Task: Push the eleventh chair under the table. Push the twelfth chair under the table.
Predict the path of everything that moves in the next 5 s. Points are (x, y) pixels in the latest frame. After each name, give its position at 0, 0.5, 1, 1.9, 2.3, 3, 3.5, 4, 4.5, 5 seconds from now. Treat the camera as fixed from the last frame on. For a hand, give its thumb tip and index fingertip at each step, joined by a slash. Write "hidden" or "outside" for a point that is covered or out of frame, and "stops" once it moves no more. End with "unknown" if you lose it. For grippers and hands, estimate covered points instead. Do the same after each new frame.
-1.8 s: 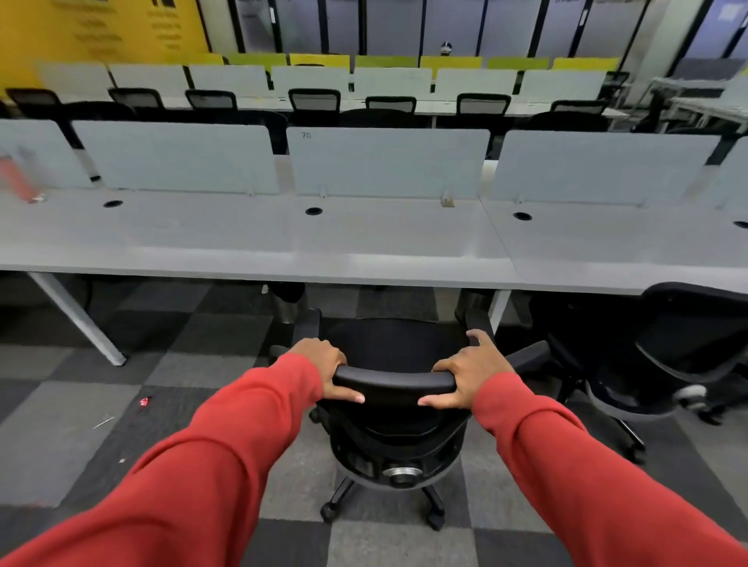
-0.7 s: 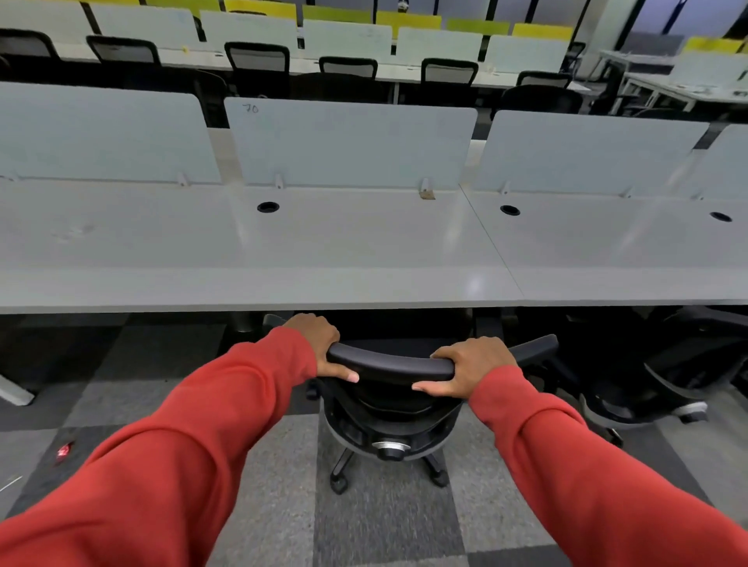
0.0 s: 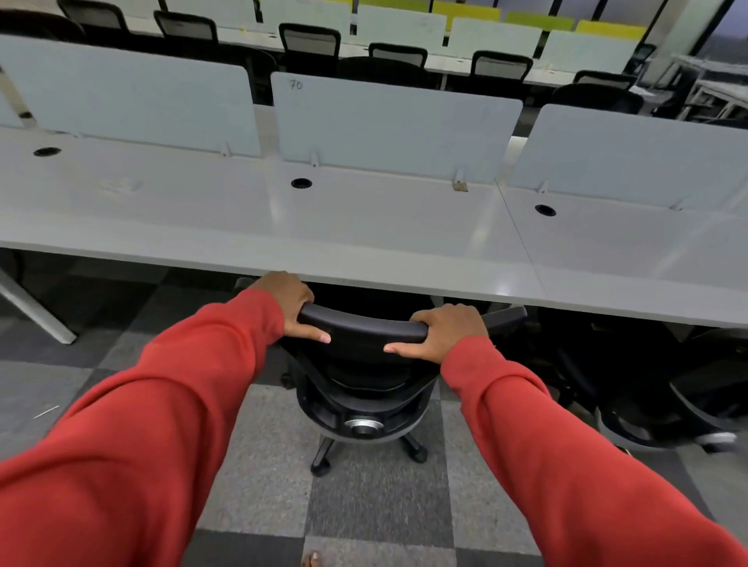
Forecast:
black mesh-back office chair: (365, 368) (367, 330) (352, 312) (377, 295) (399, 301) (311, 265) hidden hidden hidden hidden
left hand: (332, 343)/(297, 316) (334, 305)/(304, 285) (320, 295)/(297, 277) (366, 290)/(333, 273) (355, 250)/(332, 269) outside unknown
right hand: (386, 348)/(408, 326) (385, 310)/(411, 299) (371, 305)/(399, 293) (420, 288)/(433, 284) (408, 268)/(416, 272) outside outside outside outside unknown

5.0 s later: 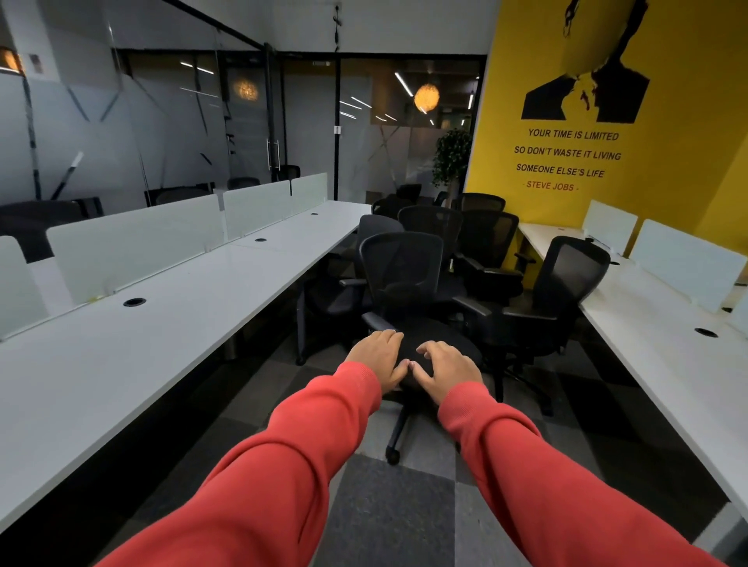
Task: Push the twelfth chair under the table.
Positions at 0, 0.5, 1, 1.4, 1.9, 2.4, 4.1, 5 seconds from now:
black mesh-back office chair: (414, 318) (414, 318) (414, 318) (414, 318) (414, 318) (397, 253) (388, 296) (409, 304)
left hand: (408, 357)/(400, 330) (392, 310)/(386, 296) (399, 289)/(395, 281) (399, 281)/(395, 274) (376, 261)/(374, 255) (368, 247)/(366, 239) (378, 271)/(358, 263) (410, 304)/(396, 295)
right hand: (410, 361)/(419, 349) (395, 311)/(402, 307) (400, 287)/(405, 283) (401, 281)/(404, 275) (380, 259)/(385, 256) (373, 248)/(377, 246) (384, 289)/(385, 283) (410, 305)/(423, 299)

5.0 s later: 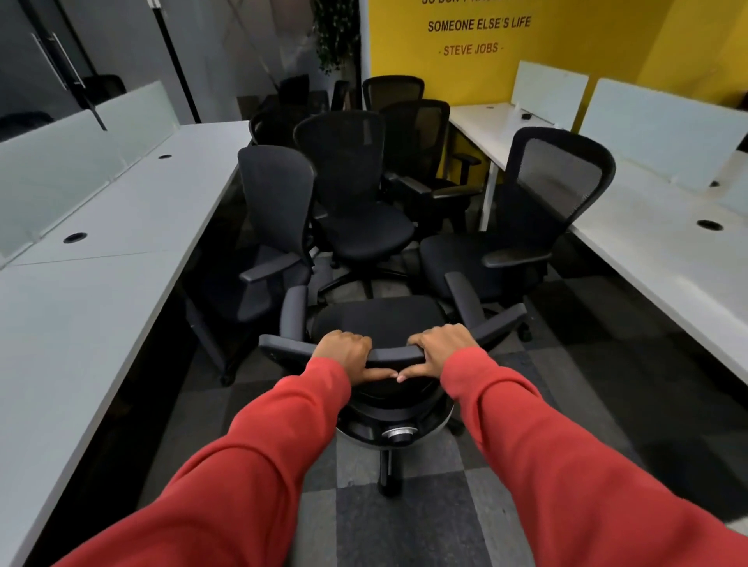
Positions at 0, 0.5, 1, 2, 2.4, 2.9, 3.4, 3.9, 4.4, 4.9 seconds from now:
black mesh-back office chair: (388, 368) (362, 454) outside outside hidden hidden hidden hidden hidden hidden
left hand: (391, 372)/(356, 350) (376, 459)/(332, 430) outside outside unknown
right hand: (395, 379)/(408, 342) (377, 467)/(392, 413) outside/(374, 551) outside unknown

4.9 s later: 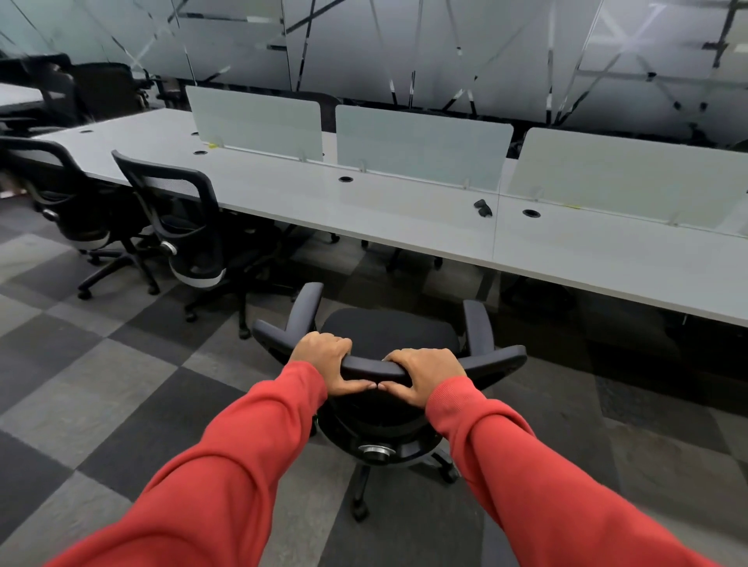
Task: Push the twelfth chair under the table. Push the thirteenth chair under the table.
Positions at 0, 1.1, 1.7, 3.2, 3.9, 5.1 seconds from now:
black mesh-back office chair: (383, 386) (332, 283) (311, 253) (308, 220) (308, 220) hidden
left hand: (374, 382)/(338, 360) (304, 270)/(290, 252) (310, 244)/(299, 228) (370, 231)/(383, 216) (523, 359)/(572, 341) outside
right hand: (378, 382)/(384, 359) (305, 267)/(318, 261) (311, 248)/(326, 242) (381, 229)/(398, 224) (534, 367)/(576, 378) outside

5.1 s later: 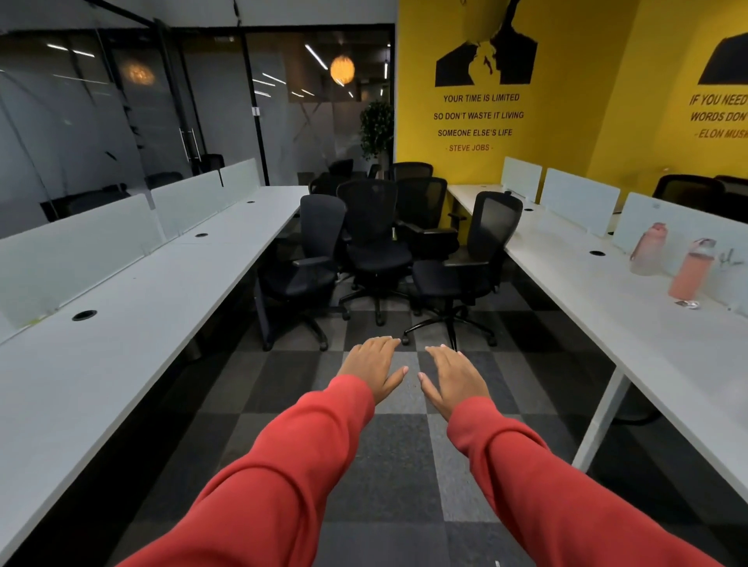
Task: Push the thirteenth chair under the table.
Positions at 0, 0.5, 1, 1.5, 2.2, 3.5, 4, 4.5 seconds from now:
black mesh-back office chair: (470, 267) (470, 267) (470, 267) (470, 267) (470, 267) (470, 267) (470, 267) (499, 257)
left hand: (405, 364)/(396, 336) (405, 317)/(398, 299) (410, 274)/(403, 263) (399, 244)/(396, 236) (407, 230)/(405, 225) (452, 206)/(452, 203) (486, 206)/(488, 203) (517, 201)/(519, 199)
right hand: (421, 373)/(429, 348) (419, 322)/(425, 305) (422, 280)/(426, 268) (409, 252)/(413, 244) (416, 233)/(420, 227) (459, 210)/(464, 206) (492, 207)/(499, 203) (514, 205)/(519, 200)

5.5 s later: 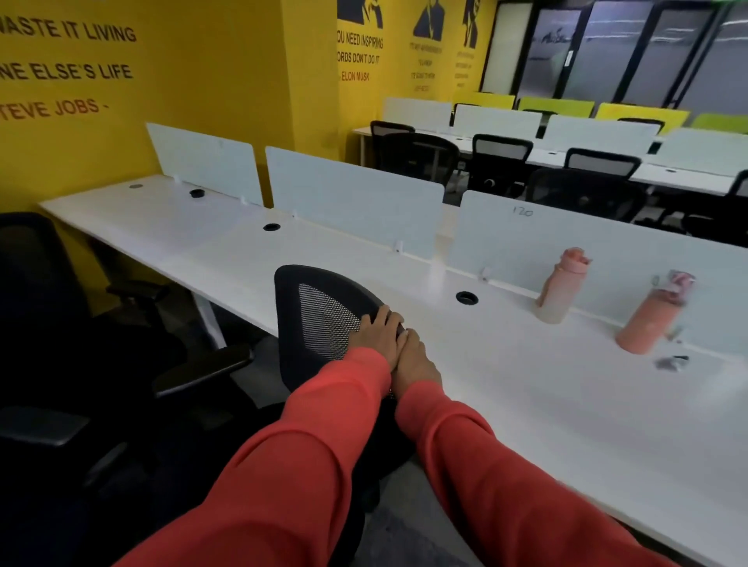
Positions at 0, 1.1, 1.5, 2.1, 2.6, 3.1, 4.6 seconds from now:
black mesh-back office chair: (333, 380) (331, 503) (307, 512) (210, 564) outside outside outside
left hand: (406, 331)/(399, 323) outside/(327, 539) outside outside outside outside unknown
right hand: (384, 359)/(402, 343) outside outside outside outside outside unknown

